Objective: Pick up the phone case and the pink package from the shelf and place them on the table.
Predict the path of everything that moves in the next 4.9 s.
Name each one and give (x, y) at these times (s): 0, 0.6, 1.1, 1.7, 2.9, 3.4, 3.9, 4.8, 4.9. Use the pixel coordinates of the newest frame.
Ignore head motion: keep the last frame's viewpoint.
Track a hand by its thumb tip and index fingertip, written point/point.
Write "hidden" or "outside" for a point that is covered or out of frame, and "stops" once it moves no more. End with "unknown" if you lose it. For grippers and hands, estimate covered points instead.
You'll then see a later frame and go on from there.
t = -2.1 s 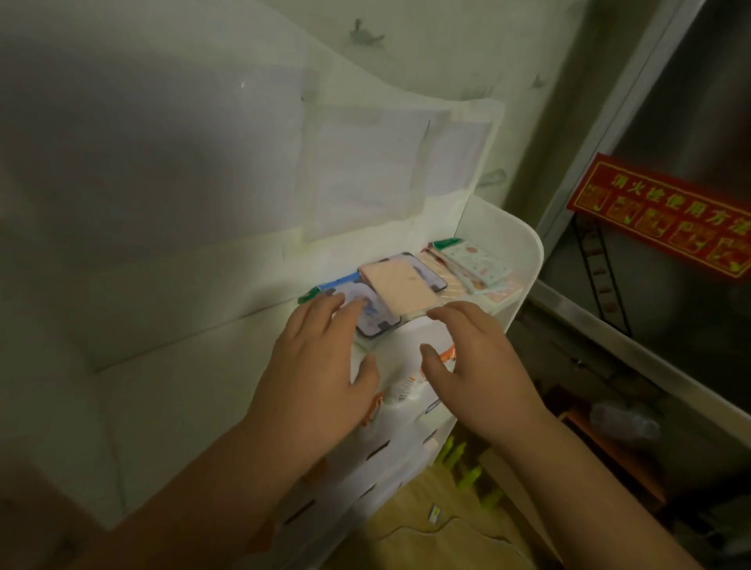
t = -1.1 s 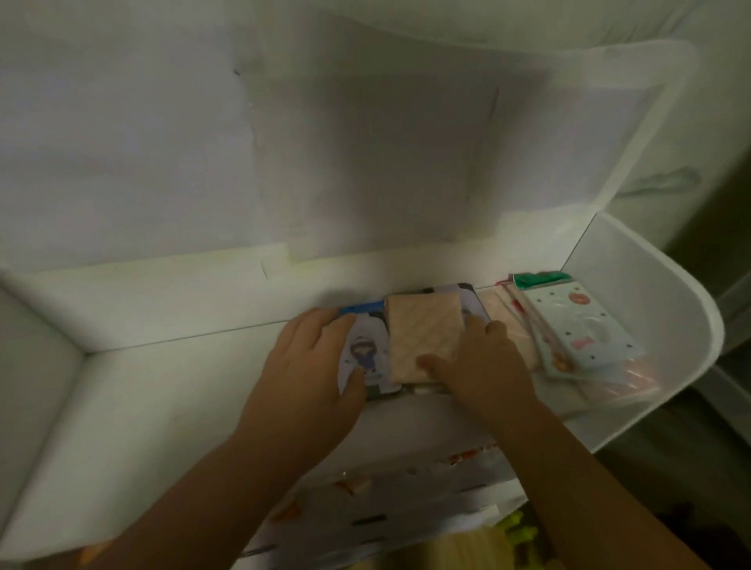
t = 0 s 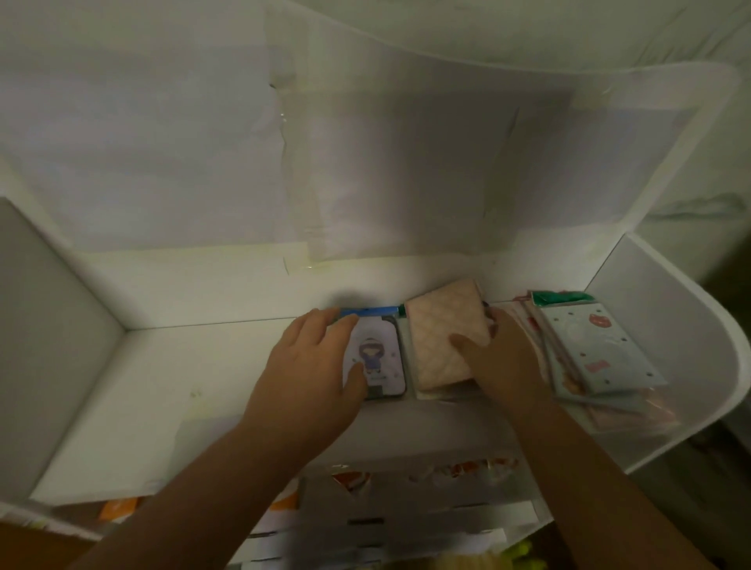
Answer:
pink quilted package: (449, 334) (474, 326) (487, 318) (476, 303) outside hidden hidden outside outside
purple cartoon phone case: (373, 355) (373, 355) (374, 341) (346, 325) outside hidden outside outside outside
left hand: (365, 360)/(354, 308) (413, 370)/(374, 330) (409, 376)/(368, 314) (352, 323)/(330, 312) outside unknown
right hand: (451, 331)/(484, 303) (512, 319)/(504, 316) (524, 313)/(518, 314) (508, 300)/(498, 300) (137, 479)/(89, 503) outside outside outside outside

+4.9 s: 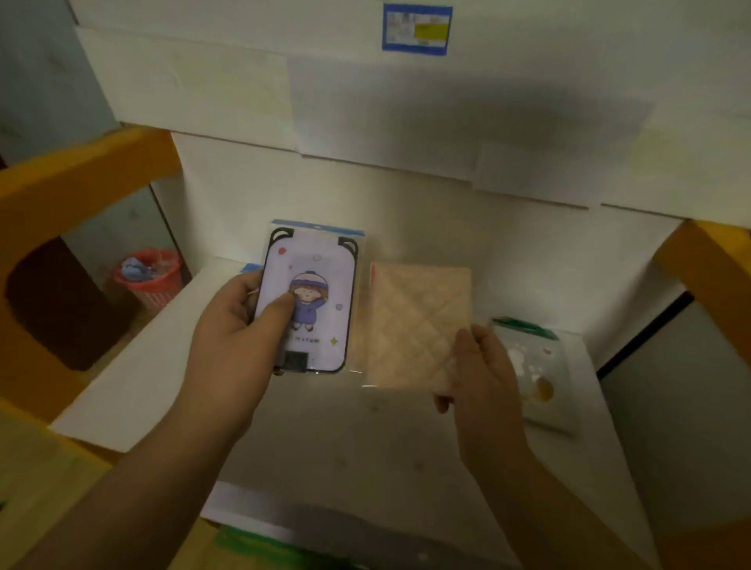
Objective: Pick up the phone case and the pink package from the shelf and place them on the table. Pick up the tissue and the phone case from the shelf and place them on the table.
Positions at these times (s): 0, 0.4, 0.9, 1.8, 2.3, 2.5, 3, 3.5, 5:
pink quilted package: (419, 328) (356, 318) (348, 324) (276, 305) (276, 305) (276, 305) (276, 305) (276, 305) hidden
purple cartoon phone case: (307, 300) (245, 272) (216, 268) (195, 286) (239, 298) (243, 302) (236, 302) (236, 302) hidden
left hand: (287, 289)/(293, 274) (242, 266)/(245, 256) (223, 265)/(223, 254) (190, 276)/(197, 270) (233, 282)/(235, 286) (236, 288)/(231, 289) (242, 298)/(235, 281) (349, 334)/(359, 292) outside
right hand: (465, 331)/(445, 335) (404, 321)/(398, 328) (388, 329)/(396, 343) (282, 308)/(309, 285) (274, 333)/(304, 301) (278, 339)/(308, 306) (290, 343)/(316, 313) (383, 375)/(409, 339) outside

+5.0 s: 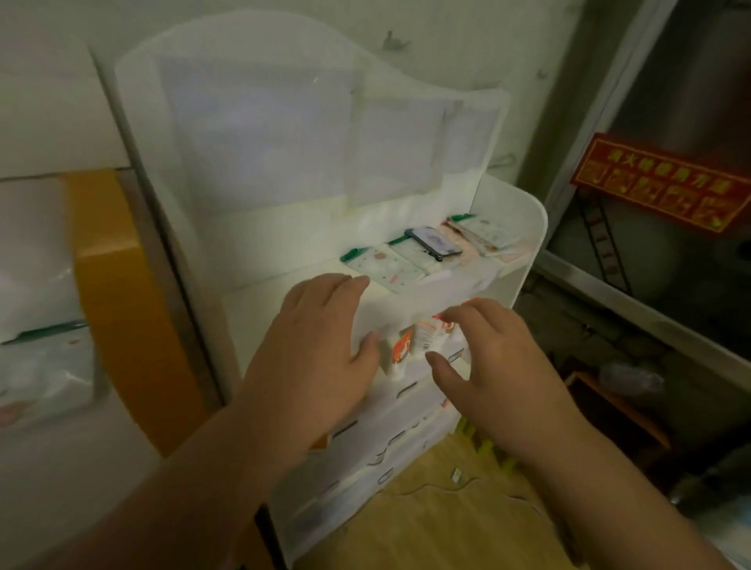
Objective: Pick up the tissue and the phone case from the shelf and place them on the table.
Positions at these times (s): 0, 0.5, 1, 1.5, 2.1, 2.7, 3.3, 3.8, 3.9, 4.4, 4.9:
purple cartoon phone case: (434, 241) (434, 241) (434, 241) (434, 241) (438, 239) (457, 221) (456, 223) (454, 225) (452, 226) (441, 224) (412, 250)
green tissue pack with footprints and bear: (383, 266) (383, 266) (383, 266) (383, 266) (383, 266) (383, 266) (377, 265) (380, 263) (381, 260) (380, 240) (343, 284)
left hand: (380, 323)/(368, 262) (420, 268)/(412, 230) (447, 235)/(430, 206) (440, 240)/(420, 217) (434, 247)/(413, 225) (424, 260)/(382, 256) (417, 276)/(373, 255) (394, 260)/(378, 254) (393, 257)/(380, 254) (386, 234)/(381, 234) (344, 281)/(337, 268)
right hand: (430, 355)/(439, 315) (453, 287)/(457, 260) (455, 239)/(452, 225) (432, 245)/(442, 232) (440, 231)/(436, 238) (467, 212)/(462, 212) (466, 213)/(461, 214) (463, 217)/(459, 217) (462, 218)/(456, 217) (454, 215)/(445, 216) (428, 241)/(419, 237)

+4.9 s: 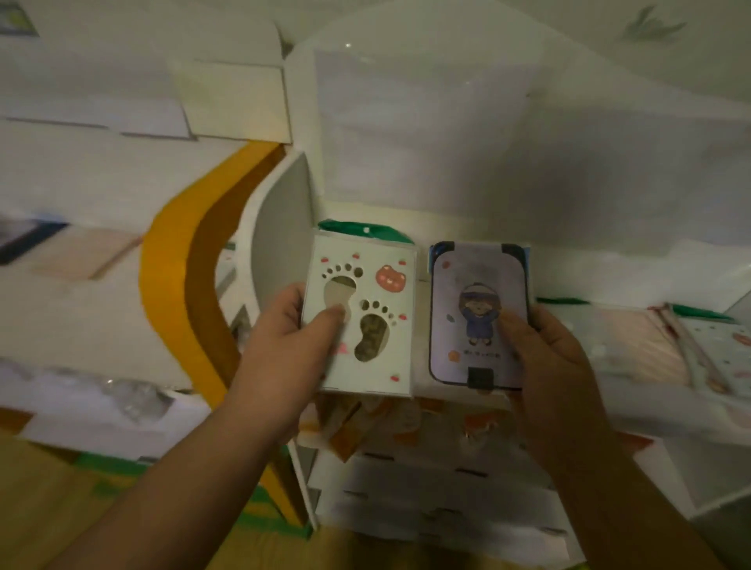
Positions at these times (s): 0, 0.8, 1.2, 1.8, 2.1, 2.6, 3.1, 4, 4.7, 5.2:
purple cartoon phone case: (478, 315) (56, 372) (14, 314) (54, 249) (62, 241) (18, 239) outside (7, 233) stops
green tissue pack with footprints and bear: (359, 310) outside outside outside outside outside outside outside outside (119, 244)
left hand: (337, 306)/(344, 290) outside outside outside outside outside outside outside outside/(1, 211) (122, 243)/(137, 237)
right hand: (504, 315)/(492, 303) (50, 377)/(69, 353) (21, 305)/(24, 294) (66, 245)/(58, 240) (71, 237)/(66, 228) (24, 236)/(24, 235) outside outside/(24, 229) (41, 251)/(74, 233) (100, 275)/(138, 256)

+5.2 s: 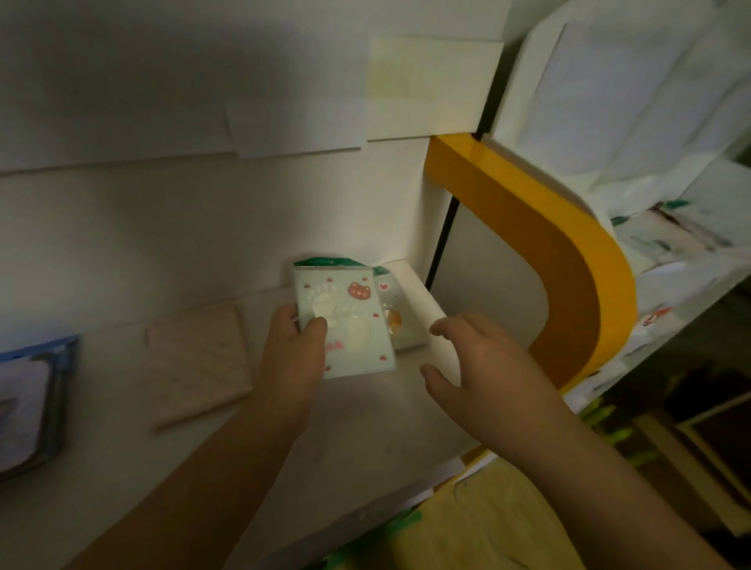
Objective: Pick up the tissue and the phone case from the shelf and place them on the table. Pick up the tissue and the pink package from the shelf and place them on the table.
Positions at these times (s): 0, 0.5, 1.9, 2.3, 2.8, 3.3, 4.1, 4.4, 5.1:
green tissue pack with footprints and bear: (343, 319) (379, 308) (380, 302) (380, 302) (380, 302) hidden hidden hidden hidden
left hand: (317, 318)/(313, 303) (360, 309)/(341, 301) (375, 334)/(373, 290) (596, 336)/(587, 281) outside outside outside/(747, 217) (739, 226)/(724, 204) (720, 224)/(707, 203)
right hand: (417, 361)/(425, 318) (426, 350)/(428, 307) (441, 371)/(447, 320) (680, 377)/(678, 320) outside outside outside (737, 245)/(731, 229) (682, 236)/(676, 224)

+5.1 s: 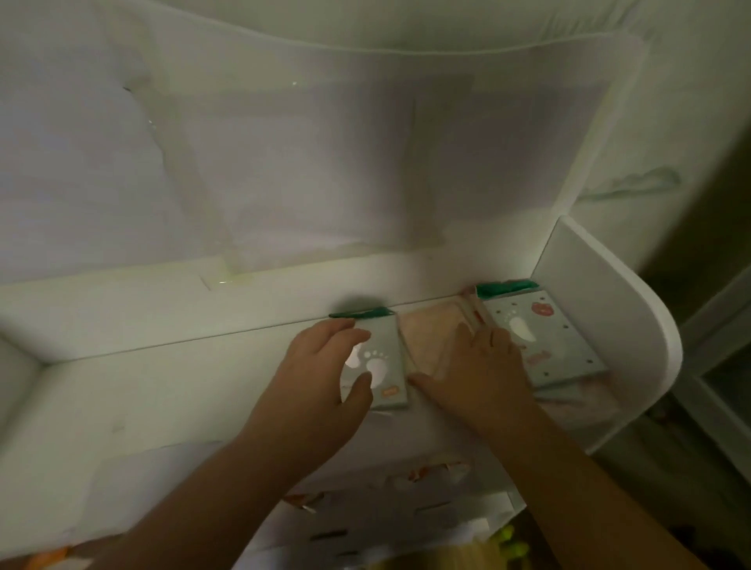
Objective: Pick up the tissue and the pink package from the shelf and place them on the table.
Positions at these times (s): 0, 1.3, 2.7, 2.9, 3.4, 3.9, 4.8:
green tissue pack with footprints and orange label: (374, 358) (374, 358) (374, 358) (343, 346) (324, 358) (294, 354) outside
pink quilted package: (437, 335) (423, 339) (461, 327) (465, 327) (445, 326) (411, 329) (71, 551)
left hand: (373, 373)/(371, 326) (348, 375)/(346, 331) (407, 371)/(357, 323) (394, 378)/(348, 321) (362, 383)/(294, 323) (285, 350)/(260, 333) outside
right hand: (407, 363)/(459, 331) (386, 371)/(443, 303) (478, 291)/(470, 293) (485, 293)/(477, 294) (465, 292)/(459, 294) (437, 296)/(426, 301) (106, 536)/(97, 505)

